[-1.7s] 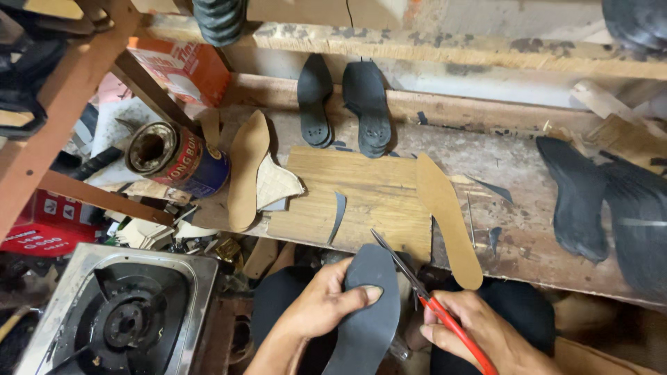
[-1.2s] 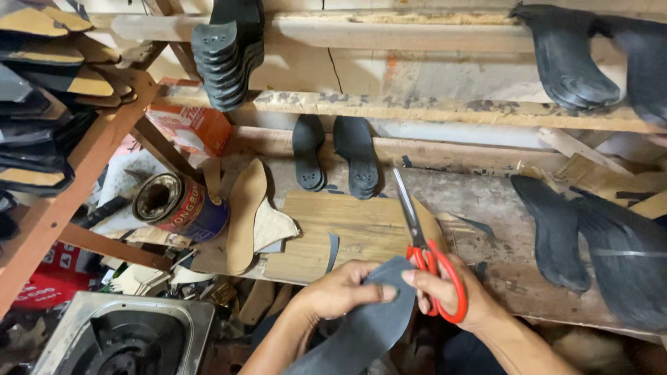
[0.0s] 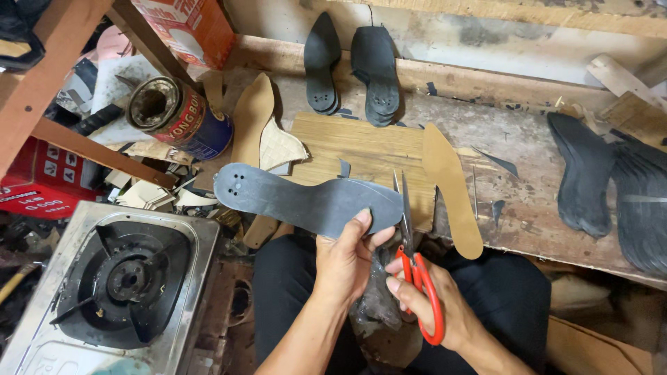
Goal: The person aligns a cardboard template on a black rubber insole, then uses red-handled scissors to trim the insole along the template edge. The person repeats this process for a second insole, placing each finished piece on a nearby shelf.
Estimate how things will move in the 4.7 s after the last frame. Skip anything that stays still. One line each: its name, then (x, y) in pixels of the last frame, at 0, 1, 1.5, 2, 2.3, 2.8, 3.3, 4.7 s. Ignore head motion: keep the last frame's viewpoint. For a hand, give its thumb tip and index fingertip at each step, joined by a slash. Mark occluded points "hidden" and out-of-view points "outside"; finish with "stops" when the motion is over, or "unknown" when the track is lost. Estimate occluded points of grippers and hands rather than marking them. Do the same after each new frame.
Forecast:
red-handled scissors: (412, 260) (415, 268) (423, 278) (419, 275) (422, 273) (424, 274) (427, 278) (422, 280)
black rubber insole: (310, 201) (296, 200) (294, 198) (306, 199) (304, 194) (314, 197) (316, 201) (330, 216)
left hand: (365, 214)/(364, 198) (356, 214)/(354, 196) (357, 220)/(360, 202) (365, 224)/(367, 208) (361, 222)/(365, 205) (368, 228)/(372, 210) (369, 233)/(373, 218) (360, 230)/(359, 213)
right hand: (394, 283)/(391, 271) (400, 293)/(401, 290) (416, 309)/(426, 309) (415, 308)/(421, 307) (416, 305)/(427, 302) (418, 306)/(427, 302) (421, 309)/(436, 305) (417, 311)/(433, 308)

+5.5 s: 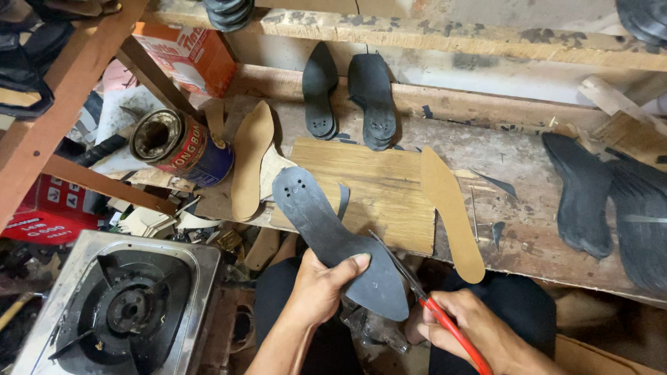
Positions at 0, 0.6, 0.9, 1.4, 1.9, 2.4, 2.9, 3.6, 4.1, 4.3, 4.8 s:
red-handled scissors: (425, 300) (424, 295) (433, 288) (421, 280) (418, 271) (419, 270) (428, 250) (491, 186) (496, 187) stops
black rubber insole: (336, 245) (343, 252) (347, 253) (357, 278) (359, 262) (360, 258) (366, 235) (398, 117) (372, 109) (370, 102) (366, 104)
left hand: (362, 260)/(364, 243) (362, 265)/(363, 246) (369, 267)/(369, 254) (300, 235)/(328, 203) (383, 267)/(348, 217) (388, 269)/(357, 216) (387, 251)/(359, 200) (386, 150)/(396, 140) (374, 149)/(371, 122) (399, 136)/(373, 107) (386, 140)/(368, 106)
right hand: (423, 329)/(436, 323) (422, 320)/(438, 305) (424, 315)/(443, 314) (413, 315)/(421, 312) (423, 297)/(430, 260) (425, 294)/(432, 256) (425, 262)/(439, 251) (469, 193)/(475, 197) (472, 197)/(475, 197) stops

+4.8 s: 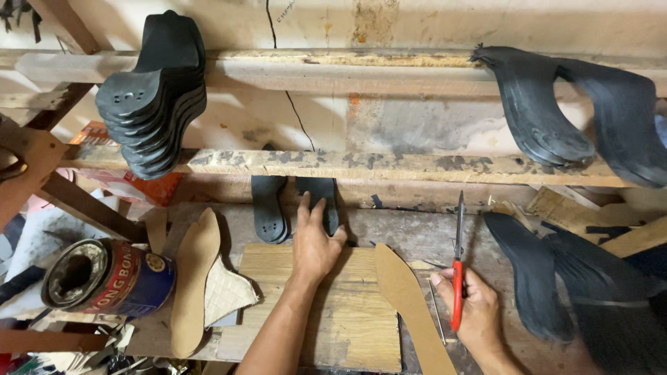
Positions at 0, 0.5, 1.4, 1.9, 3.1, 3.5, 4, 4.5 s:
red-handled scissors: (457, 266) (457, 265) (450, 266) (465, 266) (470, 258) (477, 263) stops
black rubber insole: (532, 273) (532, 273) (532, 273) (532, 273) (532, 273) (532, 273) (520, 256) (436, 257)
left hand: (342, 229)/(321, 197) (342, 226)/(319, 201) (330, 227)/(313, 199) (337, 223)/(320, 196) (314, 200)/(311, 195) (313, 201)/(310, 196) (314, 201)/(314, 197) (332, 227)/(321, 204)
right hand: (436, 280)/(440, 279) (435, 280)/(441, 280) (419, 277)/(434, 287) (438, 266)/(444, 271) (469, 269)/(492, 266) (500, 286)/(513, 281) (526, 286)/(544, 253) (452, 289)/(456, 255)

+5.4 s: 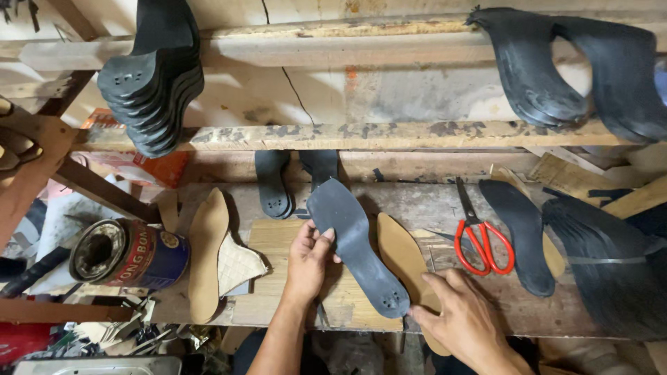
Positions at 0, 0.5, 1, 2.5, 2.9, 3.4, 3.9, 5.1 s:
black rubber insole: (356, 245) (345, 240) (327, 217) (342, 237) (341, 243) (344, 248) stops
tan cardboard insole template: (415, 279) (387, 249) (362, 250) (356, 234) (358, 237) (358, 240) stops
right hand: (413, 307)/(425, 272) (408, 261)/(406, 245) (369, 259)/(373, 237) (398, 274)/(392, 254) (401, 274)/(395, 254) (402, 280)/(397, 255) (400, 282)/(394, 258) (401, 285)/(394, 260)

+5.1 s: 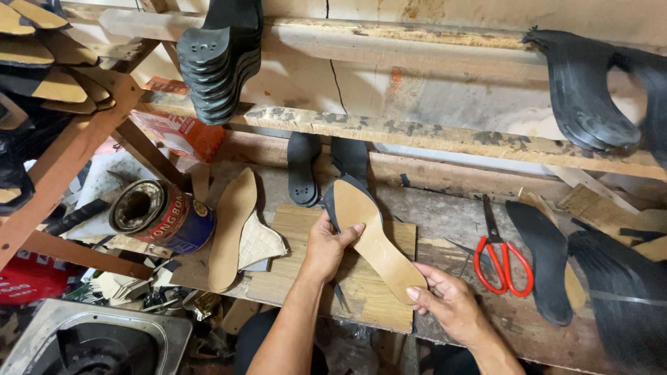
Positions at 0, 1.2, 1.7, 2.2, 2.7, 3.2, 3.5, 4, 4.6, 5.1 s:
black rubber insole: (370, 240) (366, 240) (369, 242) (367, 241) (366, 242) (367, 244) (369, 244) (366, 242) (363, 290) (370, 317)
tan cardboard insole template: (376, 242) (371, 243) (374, 245) (372, 244) (371, 245) (372, 246) (374, 246) (371, 245) (368, 294) (375, 320)
left hand: (361, 225)/(355, 210) (358, 226)/(355, 211) (360, 229)/(357, 213) (360, 229)/(357, 213) (359, 229)/(356, 215) (360, 229)/(356, 214) (358, 225)/(358, 212) (358, 226)/(356, 213) (353, 271)/(351, 253) (361, 297)/(359, 278)
right hand: (411, 292)/(407, 267) (408, 295)/(398, 269) (411, 297)/(404, 270) (412, 296)/(402, 270) (409, 298)/(402, 270) (410, 299)/(403, 272) (412, 300)/(406, 272) (409, 298)/(399, 270) (416, 362)/(405, 321) outside/(414, 348)

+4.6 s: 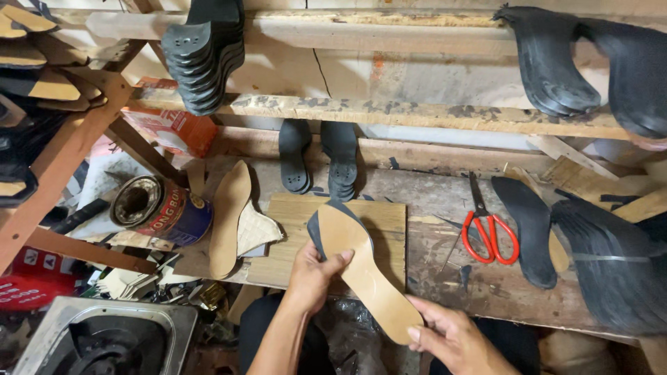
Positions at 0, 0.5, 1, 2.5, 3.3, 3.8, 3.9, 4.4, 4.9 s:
black rubber insole: (360, 271) (368, 296) (363, 285) (355, 293) (358, 315) (359, 313) (359, 312) (370, 307) (381, 318)
tan cardboard insole template: (365, 274) (373, 299) (368, 288) (361, 298) (364, 317) (363, 316) (357, 307) (376, 310) (387, 321)
thin metal marking pen: (451, 251) (451, 251) (451, 251) (451, 251) (451, 251) (440, 240) (438, 238) (427, 227) (401, 278)
left hand: (349, 253)/(346, 236) (357, 277)/(355, 259) (352, 265)/(349, 247) (348, 271)/(347, 255) (358, 292)/(361, 276) (358, 292)/(361, 277) (351, 285)/(353, 272) (366, 284)/(369, 272) (378, 297)/(381, 280)
right hand: (413, 334)/(402, 298) (425, 360)/(413, 324) (419, 345)/(400, 314) (442, 297)/(435, 276) (460, 262)/(451, 258) (449, 251)/(445, 246) (451, 245)/(443, 239) (440, 236)/(430, 226) (402, 282)/(394, 277)

